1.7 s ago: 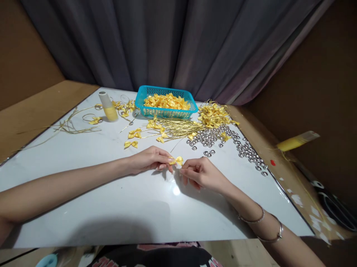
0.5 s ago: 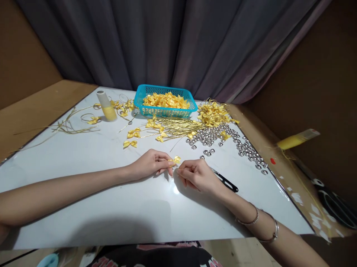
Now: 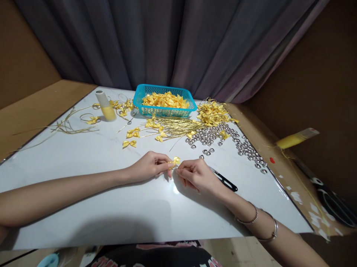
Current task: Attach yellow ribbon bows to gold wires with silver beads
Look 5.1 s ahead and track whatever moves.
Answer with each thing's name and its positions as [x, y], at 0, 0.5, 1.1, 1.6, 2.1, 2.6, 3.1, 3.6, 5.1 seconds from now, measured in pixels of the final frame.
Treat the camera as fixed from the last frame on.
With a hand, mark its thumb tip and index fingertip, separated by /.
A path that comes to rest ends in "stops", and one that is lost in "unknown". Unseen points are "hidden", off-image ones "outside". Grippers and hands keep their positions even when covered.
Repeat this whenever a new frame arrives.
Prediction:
yellow ribbon bow: [175, 162] [175, 163] [174, 164] [175, 164] [176, 162] [176, 163] [177, 163] [176, 160] [177, 183]
left hand: [177, 165]/[172, 176] [174, 167]/[170, 178] [171, 167]/[170, 178] [171, 169]/[172, 178] [172, 166]/[178, 165] [171, 166]/[179, 164] [172, 165]/[180, 164] [174, 160]/[176, 164] [179, 180]/[171, 186]
right hand: [178, 171]/[180, 181] [178, 171]/[182, 183] [180, 171]/[180, 183] [179, 171]/[180, 184] [176, 166]/[175, 176] [176, 165]/[175, 174] [177, 168]/[175, 175] [176, 164]/[175, 170] [172, 175]/[178, 158]

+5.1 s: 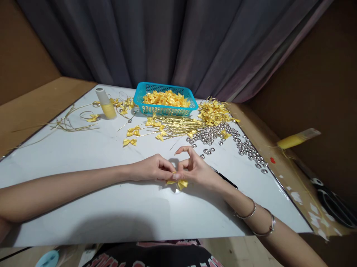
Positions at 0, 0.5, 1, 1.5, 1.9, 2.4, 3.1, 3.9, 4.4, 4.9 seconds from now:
yellow ribbon bow: [177, 182] [178, 187] [176, 196] [175, 202] [177, 191] [168, 194] [173, 161] [212, 168] [212, 168] [209, 161]
thin gold wire: hidden hidden [173, 180] [187, 166] [189, 164] [185, 175] [183, 157] [206, 158] [205, 157] [200, 151]
left hand: [180, 179]/[171, 185] [176, 182]/[173, 187] [175, 199]/[173, 200] [173, 203]/[172, 204] [175, 192]/[183, 193] [175, 193]/[173, 198] [177, 165]/[182, 160] [219, 172]/[213, 178] [218, 172]/[213, 178] [216, 168]/[212, 173]
right hand: [172, 174]/[178, 157] [170, 181]/[187, 190] [172, 173]/[190, 187] [184, 152]/[199, 166] [190, 146]/[202, 162] [188, 151]/[193, 161] [190, 150]/[187, 145] [208, 146]/[205, 153] [204, 143]/[201, 149] [199, 142]/[198, 148]

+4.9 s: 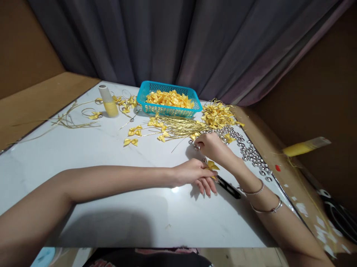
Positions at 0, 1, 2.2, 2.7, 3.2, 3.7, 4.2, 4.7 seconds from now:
yellow ribbon bow: [212, 166] [213, 167] [214, 170] [213, 170] [196, 175] [187, 159] [186, 156] [185, 154]
thin gold wire: [203, 154] [197, 151] hidden hidden [206, 162] [200, 163] [195, 160] [193, 159]
silver bead: hidden [188, 145] hidden [205, 161] [199, 170] [189, 165] [190, 161] [188, 162]
left hand: [219, 173]/[215, 179] [222, 174]/[216, 182] [223, 176]/[216, 184] [226, 177]/[216, 184] [203, 183]/[196, 184] [191, 163]/[189, 165] [190, 159]/[187, 159] [188, 155]/[183, 160]
right hand: [202, 146]/[201, 152] [200, 146]/[191, 149] [186, 153]/[185, 152] [189, 148]/[186, 149] [219, 152]/[211, 149] [214, 163]/[202, 144] [204, 161]/[197, 142] [196, 162]/[194, 158]

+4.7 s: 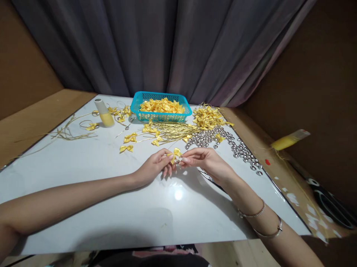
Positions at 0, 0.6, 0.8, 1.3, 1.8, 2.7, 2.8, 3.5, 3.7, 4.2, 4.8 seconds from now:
silver bead: [177, 162] [173, 156] [175, 157] [176, 161] [173, 163] [170, 164] stops
left hand: [177, 155]/[174, 161] [171, 152]/[172, 154] [171, 154]/[172, 156] [175, 155]/[176, 159] [176, 152]/[175, 157] [176, 153]/[174, 158] [176, 154]/[174, 158] [176, 153]/[174, 158] [176, 153]/[174, 158] [173, 156]/[174, 162] [170, 164]/[175, 166]
right hand: [183, 160]/[182, 157] [183, 166]/[178, 158] [182, 170]/[180, 164] [180, 160]/[178, 156] [180, 156]/[179, 158] [179, 158]/[180, 161] [179, 158]/[180, 161] [179, 158]/[181, 161] [179, 158]/[181, 160] [178, 161]/[179, 165] [176, 162]/[176, 167]

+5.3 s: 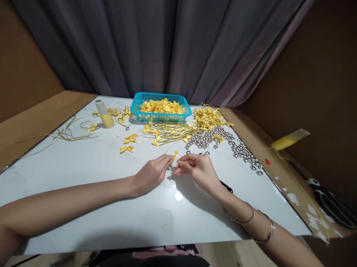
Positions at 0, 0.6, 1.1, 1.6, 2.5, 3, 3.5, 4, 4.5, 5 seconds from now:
right hand: [176, 161]/[176, 166] [176, 162]/[175, 166] [176, 162]/[175, 167] [176, 158]/[178, 164] [180, 162]/[178, 162] [188, 164]/[176, 166] [187, 165]/[175, 167] [181, 161]/[182, 156] [178, 160]/[182, 160] [177, 161]/[180, 159]

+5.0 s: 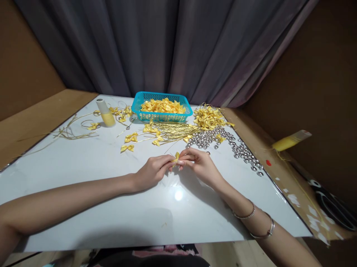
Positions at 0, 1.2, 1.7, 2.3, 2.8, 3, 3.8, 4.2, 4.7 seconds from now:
yellow ribbon bow: [176, 158] [182, 172] [184, 172] [185, 180] [181, 168] [180, 170] [176, 165] [174, 162] [175, 160]
silver bead: hidden hidden hidden hidden [182, 172] [180, 173] [180, 163] stops
left hand: [171, 162]/[175, 168] [181, 169]/[174, 179] [182, 170]/[182, 175] [182, 179]/[179, 185] [178, 168]/[179, 171] [177, 168]/[175, 173] [175, 164]/[172, 168] stops
right hand: [178, 161]/[181, 159] [178, 164]/[172, 158] [181, 167]/[174, 157] [186, 157]/[186, 152] [183, 157]/[185, 153] [183, 156]/[186, 152] [185, 153]/[188, 152] [179, 166]/[179, 160] [178, 166]/[182, 167]

